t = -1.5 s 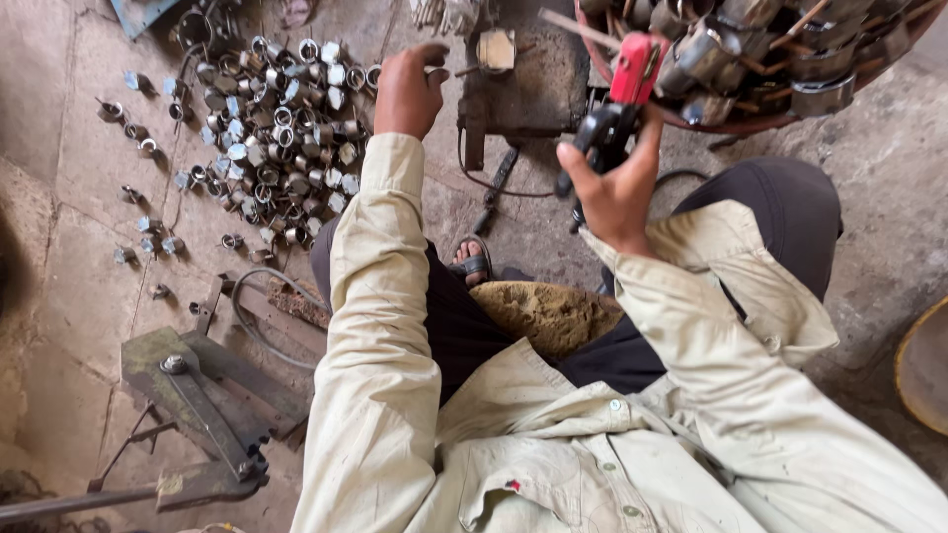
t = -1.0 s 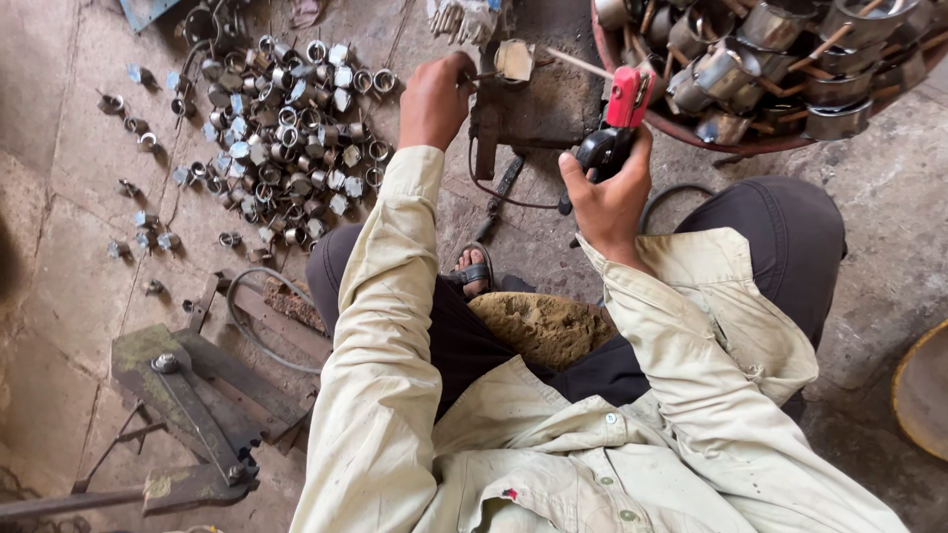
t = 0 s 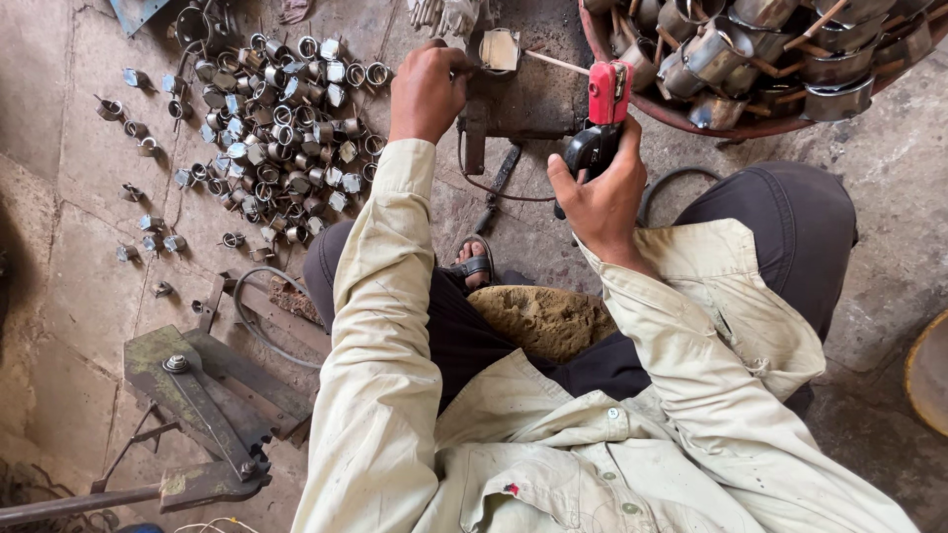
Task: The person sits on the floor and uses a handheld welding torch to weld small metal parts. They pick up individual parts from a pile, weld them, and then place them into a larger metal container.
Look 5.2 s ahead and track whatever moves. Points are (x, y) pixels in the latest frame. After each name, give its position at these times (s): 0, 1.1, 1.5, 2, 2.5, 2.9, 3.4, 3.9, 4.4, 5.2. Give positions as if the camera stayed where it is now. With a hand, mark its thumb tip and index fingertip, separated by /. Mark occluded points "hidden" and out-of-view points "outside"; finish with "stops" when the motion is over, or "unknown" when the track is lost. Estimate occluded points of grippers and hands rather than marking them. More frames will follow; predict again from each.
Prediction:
red and black welding electrode holder: (601, 127) (616, 122) (618, 117) (617, 112) (606, 117) (604, 116) (607, 115) stops
right hand: (554, 156)/(602, 117) (567, 144)/(606, 112) (571, 143)/(608, 111) (569, 138)/(598, 122) (559, 139)/(599, 105) (559, 141)/(595, 117) (562, 142)/(595, 118) stops

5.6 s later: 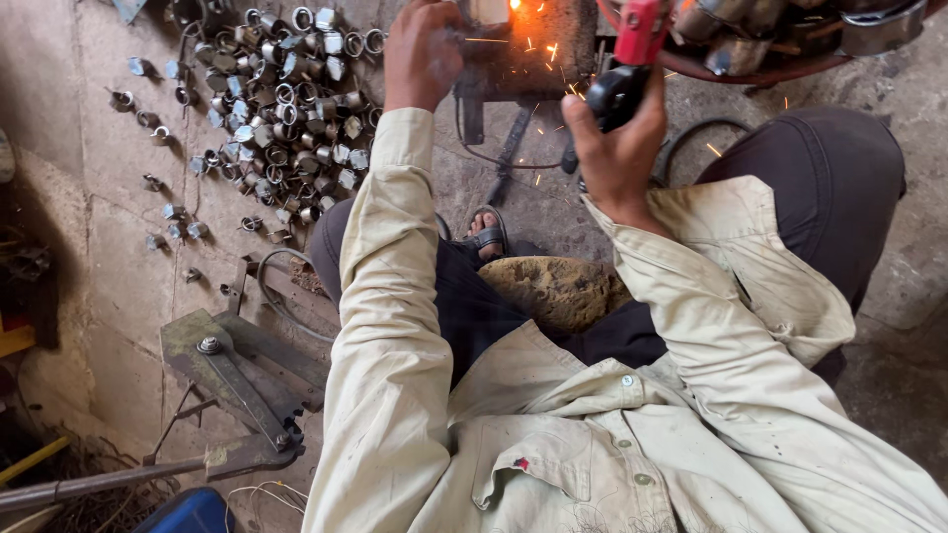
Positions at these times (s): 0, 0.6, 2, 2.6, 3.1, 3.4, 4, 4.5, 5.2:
red and black welding electrode holder: (627, 70) (650, 58) (864, 29) (647, 77) (627, 80) (631, 103) (622, 88) (616, 89) (601, 91)
small metal cup with a pin: hidden hidden hidden (488, 29) (496, 19) stops
right hand: (571, 96)/(608, 62) (586, 81)/(638, 45) (767, 41)/outside (586, 107)/(642, 53) (568, 112)/(622, 60) (576, 132)/(625, 96) (567, 120)/(621, 73) (564, 121)/(613, 73) (556, 122)/(593, 86)

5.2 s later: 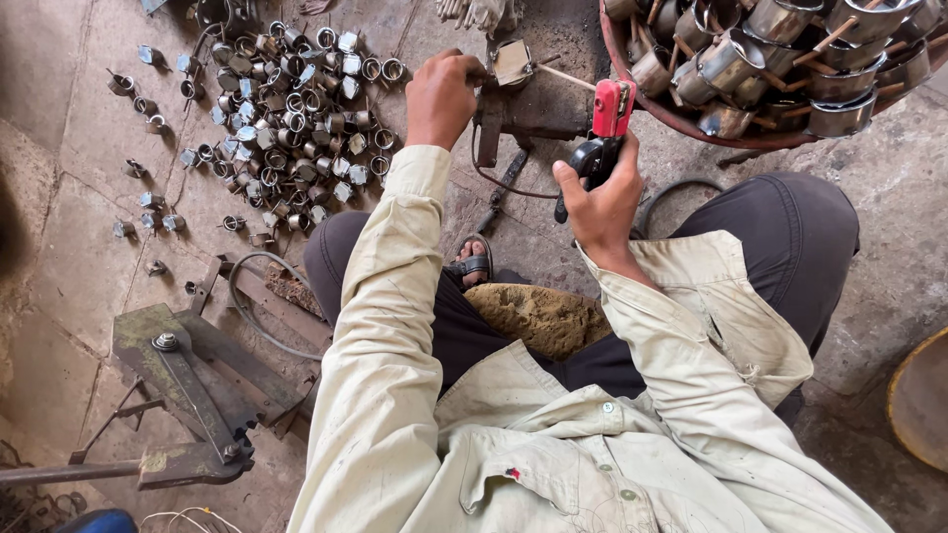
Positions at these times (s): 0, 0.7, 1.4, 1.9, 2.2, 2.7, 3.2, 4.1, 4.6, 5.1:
red and black welding electrode holder: (603, 139) (600, 139) (591, 139) (595, 137) (608, 132) (605, 135) (603, 137) (612, 135) (626, 134) (638, 131)
small metal cup with a pin: (511, 64) (509, 65) (507, 63) (503, 62) (506, 63) (507, 63) (508, 63) (510, 62) (517, 67) (430, 60)
left hand: (463, 82)/(480, 72) (463, 84)/(477, 74) (470, 78)/(484, 75) (469, 80)/(488, 79) (471, 79)/(486, 76) (467, 82)/(484, 79) (468, 84)/(482, 76) (475, 81)/(491, 79) (475, 90)/(487, 73) (382, 84)/(376, 65)
right hand: (560, 162)/(597, 135) (558, 161)/(599, 127) (552, 165)/(597, 124) (555, 162)/(593, 134) (566, 157)/(595, 136) (563, 160)/(602, 127) (562, 162)/(602, 130) (568, 157)/(602, 132) (580, 153)/(619, 125) (585, 149)/(634, 112)

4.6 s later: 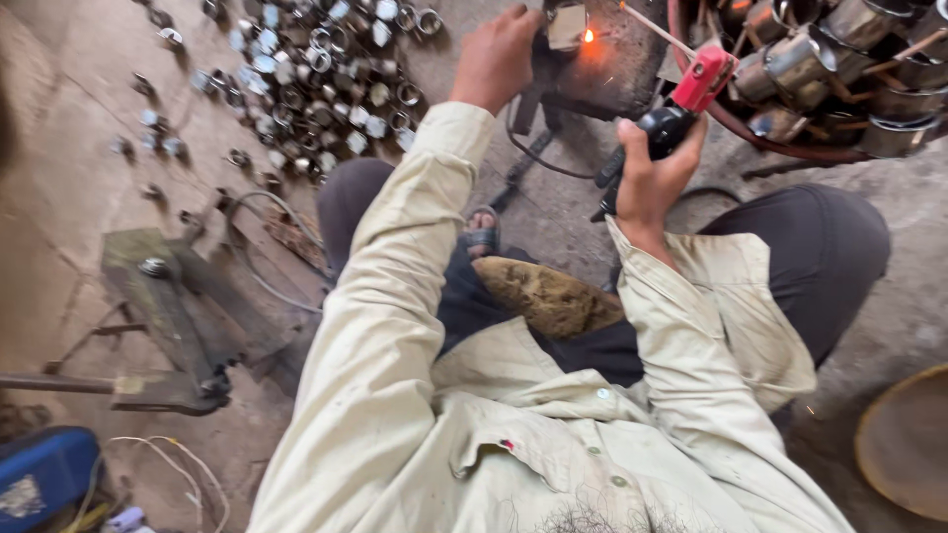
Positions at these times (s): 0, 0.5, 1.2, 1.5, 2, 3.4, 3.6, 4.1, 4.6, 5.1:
red and black welding electrode holder: (678, 108) (694, 105) (824, 131) (916, 152) (922, 154) (685, 98) (687, 97) (669, 98) (656, 98) (654, 96)
small metal cup with a pin: (564, 27) (473, 7) (413, 135) (413, 135) (413, 135) (413, 135) (413, 135) hidden hidden hidden
small metal cup with a pin: hidden hidden hidden hidden (742, 42) (580, 19) (581, 19) (580, 17) (574, 12) (573, 13)
left hand: (521, 43)/(537, 26) (425, 22)/(422, 0) (668, 54)/(695, 11) (739, 66)/(822, 26) (724, 66)/outside (549, 26)/outside (551, 31)/outside (522, 15)/(531, 1) (540, 28)/(543, 15) (528, 19)/(546, 9)
right hand: (627, 123)/(673, 99) (635, 118)/(693, 85) (751, 116)/(870, 109) (844, 136)/outside (850, 146)/outside (626, 112)/(681, 85) (627, 113)/(678, 88) (614, 116)/(680, 85) (604, 123)/(666, 82) (603, 121)/(659, 80)

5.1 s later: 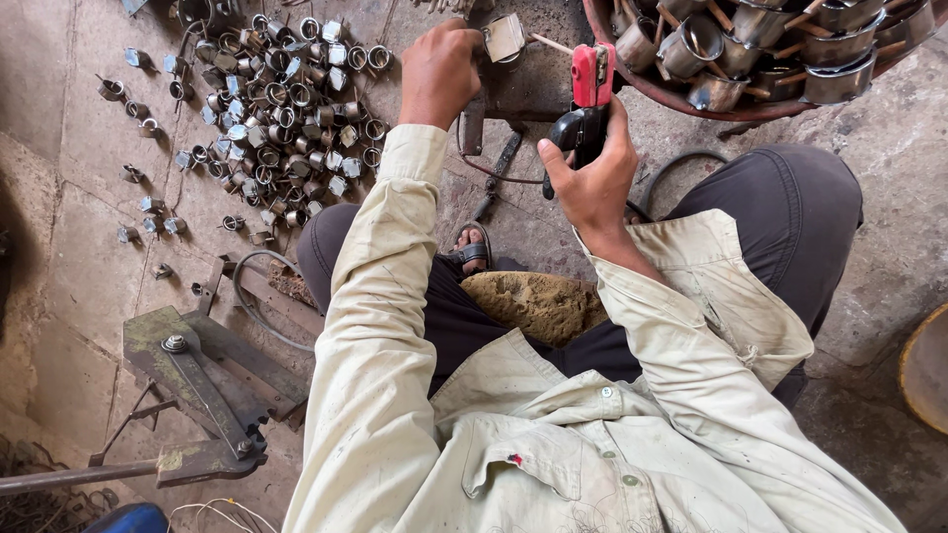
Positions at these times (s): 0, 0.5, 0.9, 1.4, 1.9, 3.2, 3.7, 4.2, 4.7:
red and black welding electrode holder: (588, 108) (587, 108) (590, 105) (604, 103) (598, 98) (609, 93) (611, 92) (612, 91) (591, 99)
right hand: (544, 140)/(591, 92) (544, 139)/(589, 92) (548, 135)/(586, 94) (559, 135)/(593, 96) (559, 127)/(582, 107) (576, 121)/(589, 107) (583, 118)/(593, 107) (583, 116)/(594, 108) (553, 131)/(601, 71)

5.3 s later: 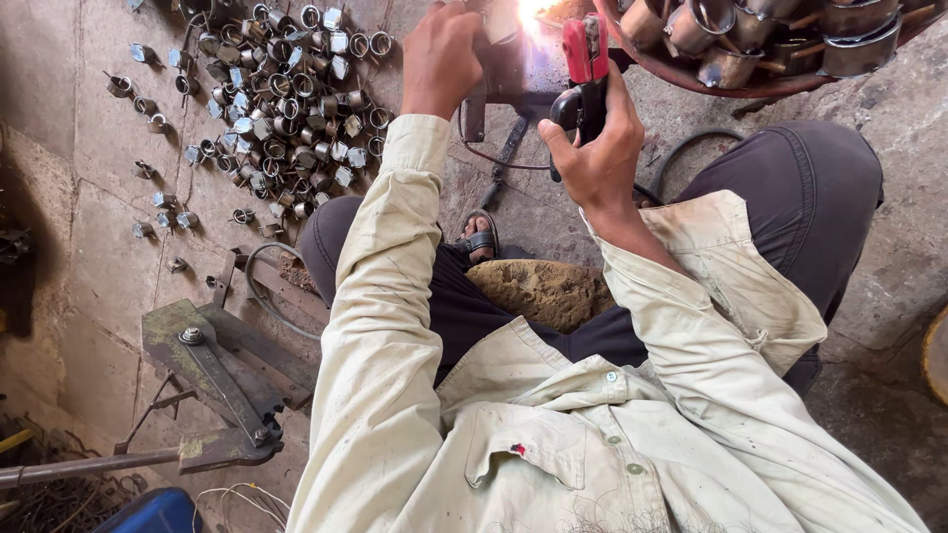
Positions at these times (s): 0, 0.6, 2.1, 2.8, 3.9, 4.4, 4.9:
red and black welding electrode holder: (584, 86) (588, 83) (593, 85) (607, 80) (609, 78) (642, 76) (630, 77)
right hand: (546, 121)/(588, 59) (550, 117)/(587, 62) (553, 121)/(593, 61) (564, 113)/(592, 81) (565, 110)/(595, 71) (594, 104)/(639, 50) (585, 108)/(628, 54)

